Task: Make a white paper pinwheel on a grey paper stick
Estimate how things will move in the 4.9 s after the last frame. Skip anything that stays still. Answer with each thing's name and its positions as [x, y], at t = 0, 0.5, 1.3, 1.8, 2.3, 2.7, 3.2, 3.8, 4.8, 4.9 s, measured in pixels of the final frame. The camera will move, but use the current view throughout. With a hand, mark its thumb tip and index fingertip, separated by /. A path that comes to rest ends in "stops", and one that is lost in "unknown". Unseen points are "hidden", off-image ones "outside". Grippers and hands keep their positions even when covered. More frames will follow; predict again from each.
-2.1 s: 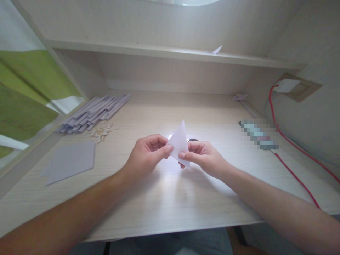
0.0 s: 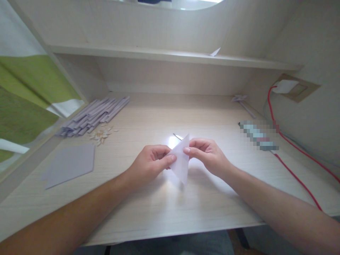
white paper square: [181, 157] [180, 161] [181, 161] [180, 159] [179, 156] [180, 158] [178, 161] [175, 151] [169, 139] [175, 147]
left hand: [178, 157]/[174, 167] [180, 160]/[177, 168] [179, 159]/[176, 167] [177, 158]/[172, 166] [176, 155]/[170, 164] [177, 157]/[175, 163] [177, 155]/[174, 163] [173, 147]/[173, 153] [167, 141]/[164, 154] [173, 149]/[169, 160]
right hand: [183, 150]/[184, 154] [186, 147]/[188, 154] [198, 129]/[197, 133] [242, 131]/[256, 130] [236, 126]/[248, 123] [183, 142]/[185, 147] [185, 141]/[185, 149] [177, 159]/[179, 165] [177, 160]/[181, 168] [181, 153]/[181, 158]

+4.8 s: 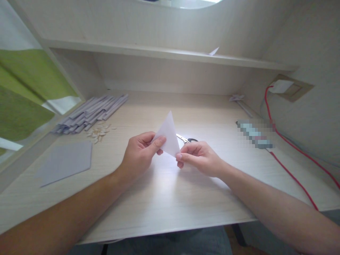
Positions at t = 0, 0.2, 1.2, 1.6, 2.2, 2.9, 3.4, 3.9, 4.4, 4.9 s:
white paper square: [168, 136] [174, 144] [177, 158] [175, 159] [174, 141] [178, 138] [183, 129] [179, 135] [174, 141] [179, 147]
left hand: [166, 138]/[163, 151] [172, 145]/[167, 157] [178, 155]/[173, 165] [178, 156]/[170, 165] [177, 154]/[172, 161] [177, 155]/[173, 163] [175, 152]/[169, 163] [168, 142]/[167, 152] [169, 148]/[168, 152] [164, 149]/[164, 153]
right hand: [175, 157]/[180, 165] [180, 150]/[180, 154] [186, 140]/[186, 148] [188, 140]/[188, 149] [193, 129]/[191, 138] [179, 147]/[183, 152] [184, 139]/[187, 145] [181, 145]/[183, 149] [180, 146]/[180, 149] [181, 147]/[178, 140]

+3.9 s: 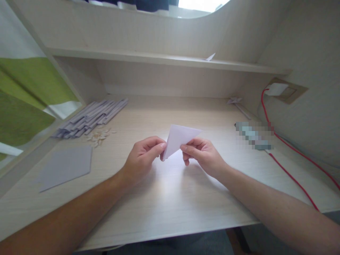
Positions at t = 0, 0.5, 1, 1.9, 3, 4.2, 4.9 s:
white paper square: [178, 137] [174, 144] [178, 150] [175, 151] [176, 154] [175, 152] [175, 150]
left hand: [167, 145]/[167, 154] [169, 151]/[167, 155] [164, 151]/[164, 155] [173, 150]/[172, 149] [166, 144]/[169, 142] [164, 145]/[170, 146] [168, 147]/[173, 146]
right hand: [180, 147]/[182, 152] [180, 149]/[179, 152] [181, 149]/[178, 143] [180, 152]/[178, 149] [186, 140]/[176, 144] [177, 154]/[178, 153] [179, 154]/[179, 152]

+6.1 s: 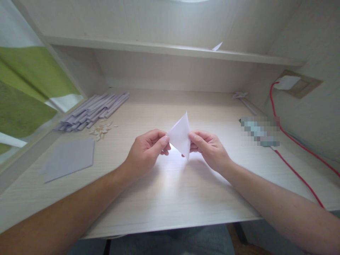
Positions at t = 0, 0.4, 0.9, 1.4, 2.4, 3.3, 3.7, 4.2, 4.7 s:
white paper square: [181, 136] [181, 136] [181, 137] [184, 140] [185, 141] [183, 148] stops
left hand: [171, 138]/[172, 143] [171, 137]/[172, 144] [170, 137]/[172, 145] [173, 141]/[174, 151] [172, 142]/[172, 152] [175, 146]/[171, 158] [174, 147]/[172, 155] stops
right hand: [190, 134]/[183, 140] [189, 137]/[186, 142] [188, 138]/[188, 143] [185, 142]/[183, 145] [184, 143]/[186, 147] [190, 136]/[191, 144] [191, 135]/[191, 142] [192, 135]/[190, 140] [195, 131]/[197, 133]

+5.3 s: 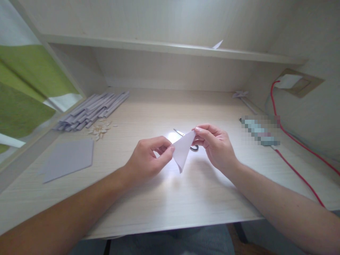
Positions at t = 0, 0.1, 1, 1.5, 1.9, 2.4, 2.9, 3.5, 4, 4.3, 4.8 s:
white paper square: [183, 149] [183, 149] [179, 140] [174, 135] [171, 132] [169, 129] [174, 134] [179, 139] [180, 140] [179, 137] [180, 141]
left hand: [174, 149]/[173, 155] [175, 149]/[174, 155] [172, 140]/[171, 149] [166, 136]/[164, 146] [163, 132]/[161, 142] [161, 130]/[159, 140] [165, 135]/[163, 144] [170, 139]/[167, 150] [172, 140]/[169, 147] [173, 143]/[170, 144] [169, 142]/[165, 148]
right hand: [195, 129]/[195, 131] [195, 129]/[195, 131] [179, 151]/[179, 157] [179, 154]/[182, 159] [179, 155]/[181, 159] [178, 154]/[181, 159] [180, 150]/[180, 156] [185, 140]/[183, 146] [186, 139]/[186, 142] [188, 137]/[186, 139] [191, 133]/[183, 136]

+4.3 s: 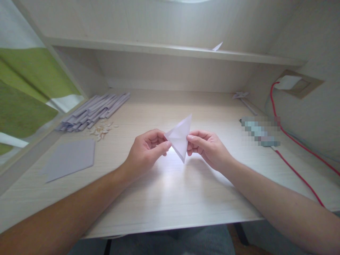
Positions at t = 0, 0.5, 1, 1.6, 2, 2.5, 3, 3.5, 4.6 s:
white paper square: [180, 137] [180, 142] [181, 145] [178, 147] [176, 153] [171, 138] [170, 137] [166, 130] [178, 140]
black-handled scissors: [190, 139] [190, 139] [190, 139] [190, 139] [191, 141] [193, 144] [192, 146] [193, 148] [207, 127]
left hand: [173, 144]/[170, 144] [169, 142]/[166, 148] [169, 143]/[165, 149] [172, 145]/[172, 139] [169, 152]/[176, 149] [164, 142]/[169, 135] [167, 138]/[167, 139] [165, 130]/[163, 132] [174, 147]/[172, 152]
right hand: [188, 137]/[186, 140] [191, 133]/[183, 137] [183, 145]/[179, 141] [182, 148]/[180, 144] [180, 151]/[178, 150] [192, 137]/[197, 141] [197, 146]/[200, 147] [198, 150]/[200, 152] [193, 139]/[209, 135]

